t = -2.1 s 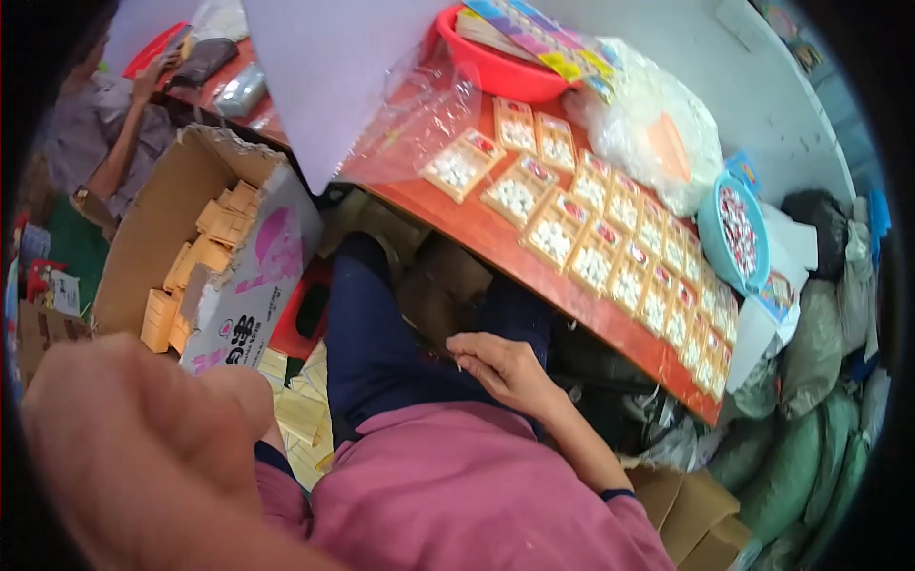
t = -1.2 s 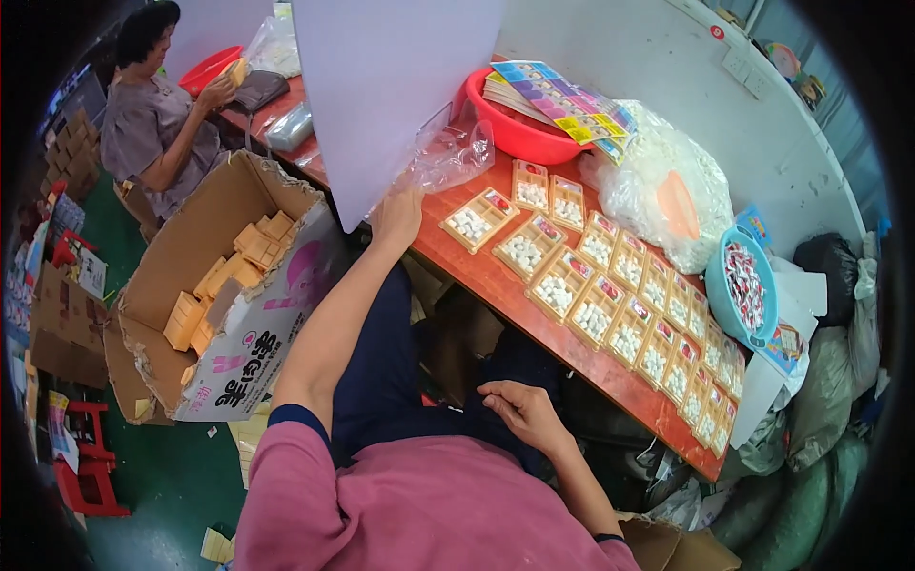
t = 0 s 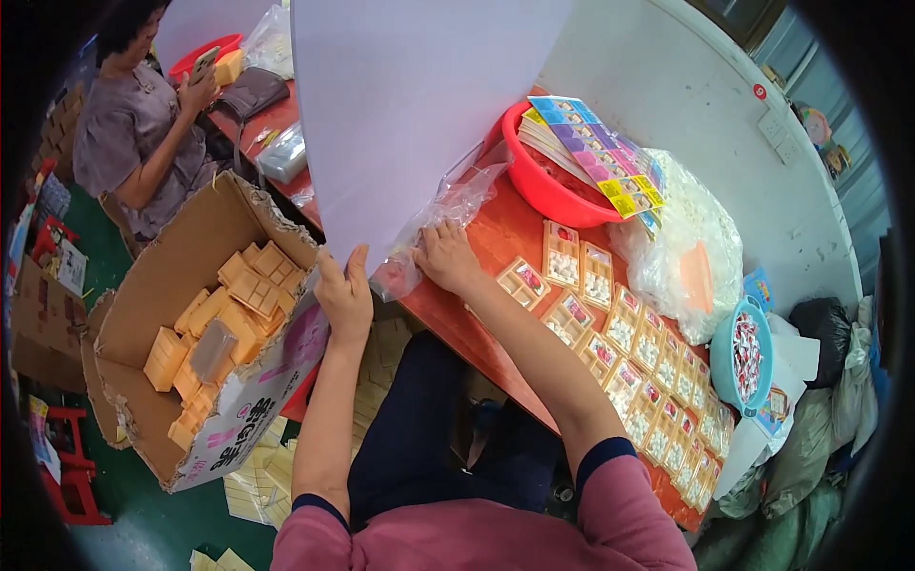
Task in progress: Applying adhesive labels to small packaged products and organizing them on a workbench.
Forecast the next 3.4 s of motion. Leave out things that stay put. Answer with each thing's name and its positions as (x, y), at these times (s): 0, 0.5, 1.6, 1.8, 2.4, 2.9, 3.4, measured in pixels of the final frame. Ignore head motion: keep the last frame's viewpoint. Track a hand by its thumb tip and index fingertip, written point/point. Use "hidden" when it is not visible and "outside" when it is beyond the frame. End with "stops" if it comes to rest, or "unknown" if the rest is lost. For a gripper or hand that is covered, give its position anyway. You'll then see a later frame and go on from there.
clear plastic bag: (436, 226) (427, 209) (442, 250) stops
lavender divider panel: (407, 107) (383, 89) (387, 241) stops
multicolored label sheet: (598, 154) (598, 154) (605, 125) (625, 152) (454, 448) (443, 442) (429, 458)
yellow adhesive label: hidden hidden hidden hidden (380, 542) (331, 509) (321, 446)
yellow adhesive label: hidden hidden hidden hidden (394, 517) (356, 488) (352, 448)
pink adhesive label: hidden hidden hidden hidden (409, 491) (385, 468) (382, 452)
left hand: (360, 248)/(330, 237) (332, 225)/(307, 216) (427, 325)/(423, 299) (498, 354)/(495, 318) (461, 415)/(479, 343) (462, 414)/(484, 370) (341, 421)/(349, 400)
right hand: (409, 251)/(422, 225) (397, 242)/(410, 216) (667, 165)/(665, 161) (733, 210)/(731, 202) (499, 504)/(513, 450) (549, 376)/(541, 366) (541, 422)/(533, 417)

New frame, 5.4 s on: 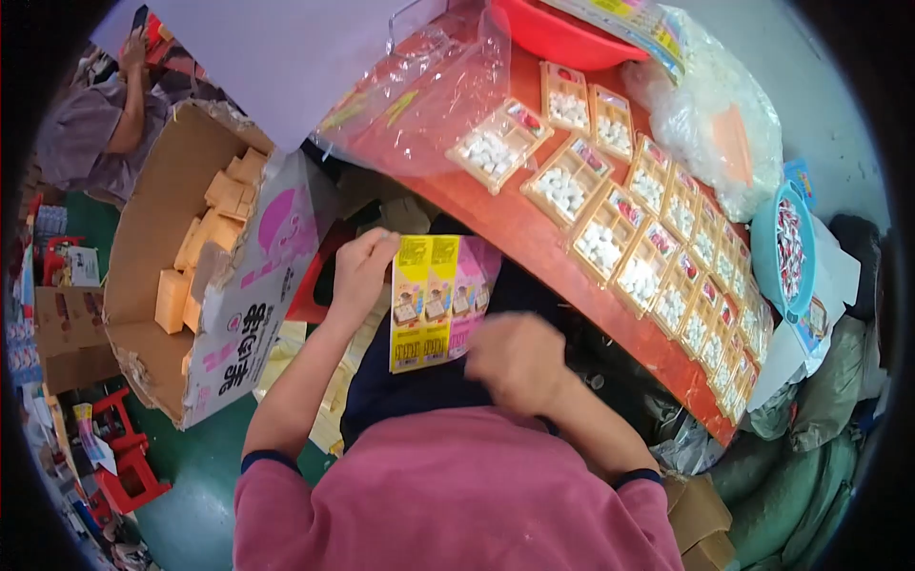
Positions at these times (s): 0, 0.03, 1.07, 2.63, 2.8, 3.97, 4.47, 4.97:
multicolored label sheet: (450, 300) (451, 301) (448, 290) (438, 282) stops
yellow adhesive label: (407, 304) (413, 304) (587, 387) (588, 291) (584, 289) (475, 203) (484, 184) (478, 186)
orange box of white candies: (500, 144) (500, 144) (500, 144) (502, 169) (476, 193) (486, 198) stops
left hand: (397, 235)/(397, 254) (400, 235)/(403, 256) (388, 227)/(385, 236) (523, 200)/(531, 168) (513, 220)/(506, 181) (442, 197)/(440, 186) (453, 181)/(449, 166) (444, 182)/(437, 174)
right hand: (469, 343)/(464, 334) (479, 325)/(474, 316) (696, 401)/(677, 404) (654, 293)/(650, 273) (653, 281)/(647, 263) (520, 194)/(524, 199) (532, 175)/(538, 172) (527, 175)/(535, 172)

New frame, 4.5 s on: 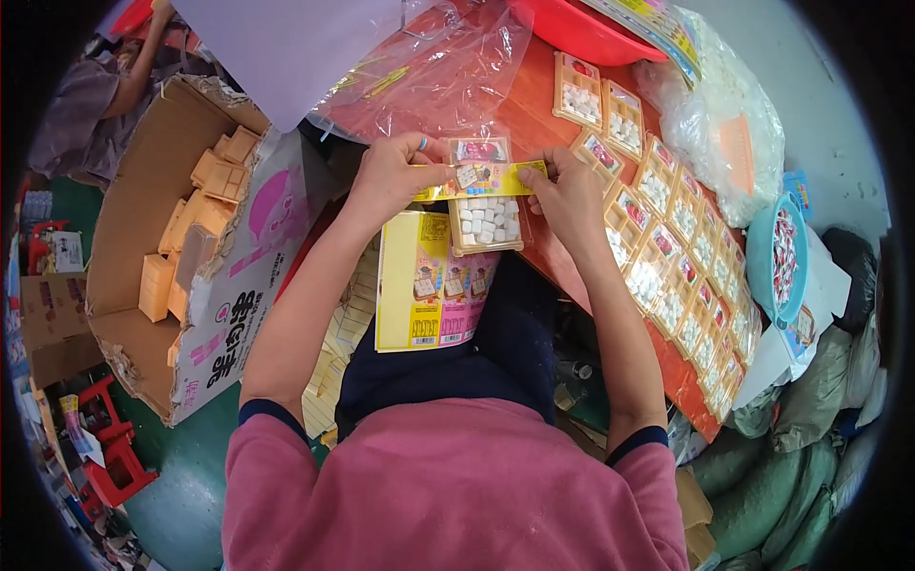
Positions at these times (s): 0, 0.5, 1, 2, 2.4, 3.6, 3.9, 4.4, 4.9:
yellow adhesive label: (478, 178) (472, 180) (473, 183) (460, 194) (454, 193) (595, 266) (617, 284) (629, 292) (647, 217)
orange box of white candies: (483, 194) (483, 194) (480, 194) (466, 203) (458, 202) (600, 277) (614, 298) (622, 301) (646, 218)
left hand: (445, 175)/(441, 158) (437, 176)/(429, 167) (441, 180)/(432, 174) (429, 197)/(415, 184) (418, 195)/(407, 177) (588, 251)/(585, 213) (606, 272)/(604, 232) (619, 287)/(604, 189) (570, 228)/(581, 181)
right hand: (527, 170)/(533, 167) (522, 170)/(530, 167) (521, 170)/(528, 168) (499, 170)/(512, 174) (491, 173)/(505, 175) (614, 231)/(558, 207) (608, 224)/(575, 216) (635, 245)/(575, 242) (666, 206)/(646, 180)

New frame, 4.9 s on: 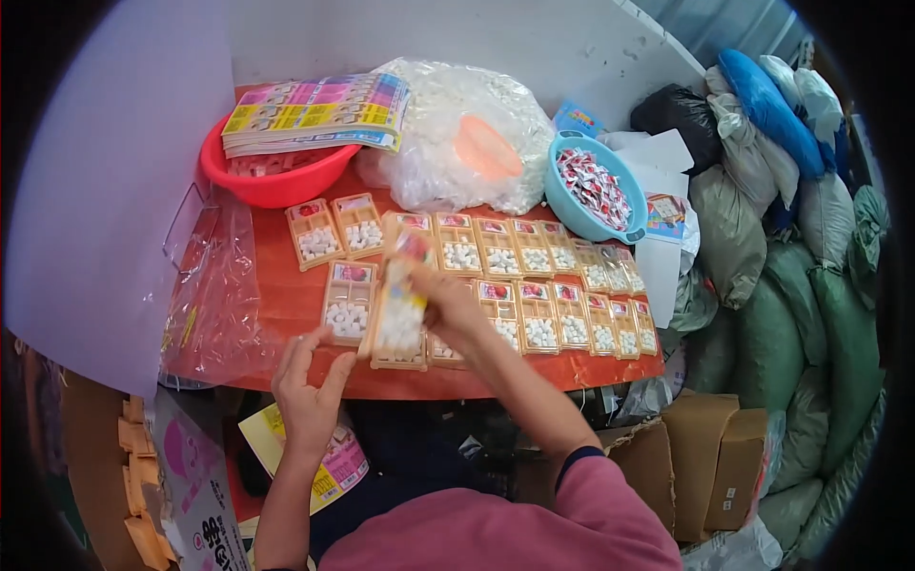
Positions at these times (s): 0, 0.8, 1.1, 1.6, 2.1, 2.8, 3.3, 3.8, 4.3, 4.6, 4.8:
multicolored label sheet: (326, 460) (326, 460) (326, 460) (326, 460) (301, 456) (309, 461) (306, 450) (305, 461) stops
yellow adhesive label: (406, 294) (587, 185) hidden hidden hidden hidden hidden hidden hidden hidden hidden
yellow adhesive label: (322, 482) (322, 482) (322, 482) (322, 482) (296, 462) (308, 461) (398, 487) (433, 423) (389, 396) (320, 370) (305, 359)
pink adhesive label: (339, 465) (339, 465) (339, 465) (339, 465) (310, 447) (338, 470) (316, 439) (305, 454) stops
orange box of white candies: (399, 300) (577, 174) (580, 174) hidden hidden hidden hidden hidden hidden hidden hidden
orange box of white candies: (347, 301) (347, 301) (347, 301) (347, 301) (347, 301) (347, 301) (347, 301) (348, 298) (319, 357) (314, 365) (314, 365)
left hand: (340, 360)/(320, 324) (325, 355)/(316, 337) (336, 319)/(327, 303) (335, 303)/(318, 294) (275, 406)/(258, 397) (261, 425)/(263, 423) (250, 414)/(249, 410) (365, 321)/(349, 287) (346, 378)/(306, 343) (245, 362)/(279, 351) (283, 359)/(285, 348)
right hand: (410, 276)/(389, 265) (605, 176)/(598, 170) (597, 184)/(583, 182) (385, 289)/(380, 278) (339, 437)/(325, 417) (296, 428)/(262, 414) (432, 478)/(431, 469) (481, 378)/(493, 364) (430, 339)/(436, 327) (367, 322)/(374, 315) (346, 322)/(358, 315)

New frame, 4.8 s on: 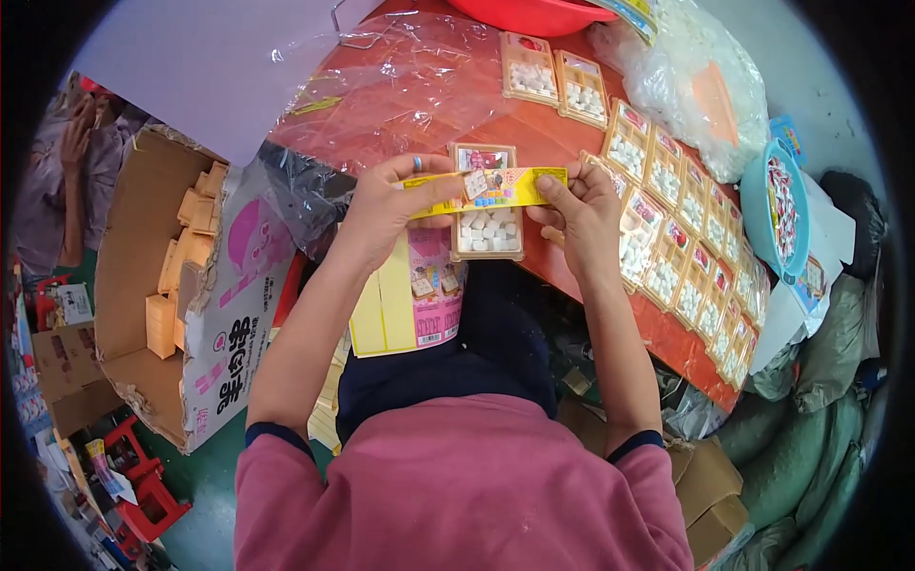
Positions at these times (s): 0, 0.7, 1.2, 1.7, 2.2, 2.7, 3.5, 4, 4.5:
yellow adhesive label: (483, 188) (481, 184) (428, 210) (430, 220) (465, 239) (528, 239) (582, 266) (746, 227) hidden
orange box of white candies: (486, 201) (486, 201) (435, 225) (433, 231) (475, 249) (535, 248) (580, 271) (735, 221) (763, 198)
left hand: (453, 176)/(453, 166) (454, 185)/(448, 173) (402, 218)/(394, 205) (405, 224)/(400, 211) (433, 236)/(429, 217) (481, 232)/(488, 206) (561, 254)/(538, 179) (477, 264)/(482, 238) (428, 247)/(408, 217)
right hand: (544, 174)/(557, 175) (533, 177)/(550, 166) (482, 195)/(500, 183) (480, 198)/(500, 187) (523, 236)/(505, 221) (569, 228)/(542, 219) (575, 237)/(538, 238) (751, 232)/(743, 212) (770, 208)/(764, 193)

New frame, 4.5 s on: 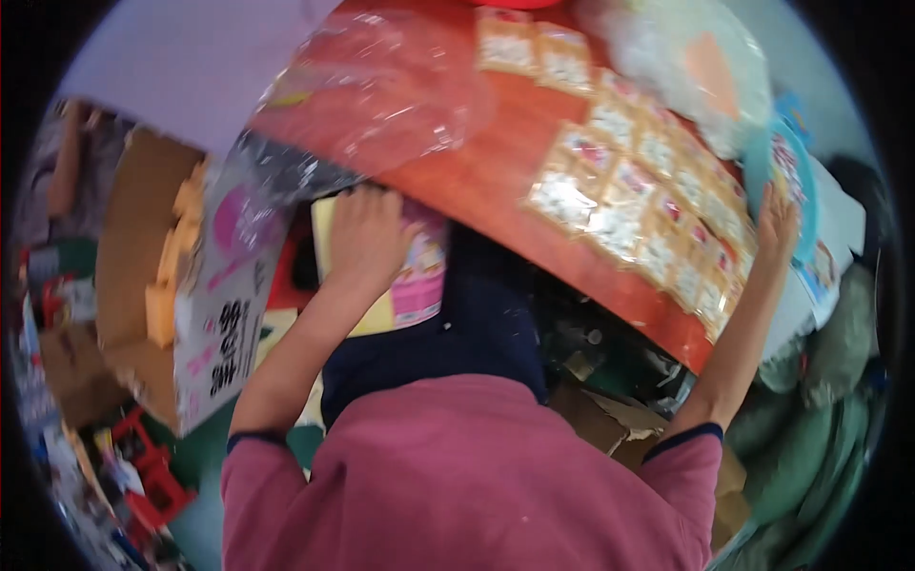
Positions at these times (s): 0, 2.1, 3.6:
multicolored label sheet: (389, 274) (368, 272) (368, 272)
pink adhesive label: (410, 271) (594, 284) (451, 201)
orange box of white candies: (781, 188) (795, 210) (795, 210)
orange box of white candies: (570, 178) (507, 188) (455, 214)
left hand: (415, 226)/(394, 194) (535, 251)/(522, 180) (414, 209)/(408, 196)
right hand: (788, 199)/(781, 183) (665, 267)/(671, 260) (496, 185)/(517, 181)

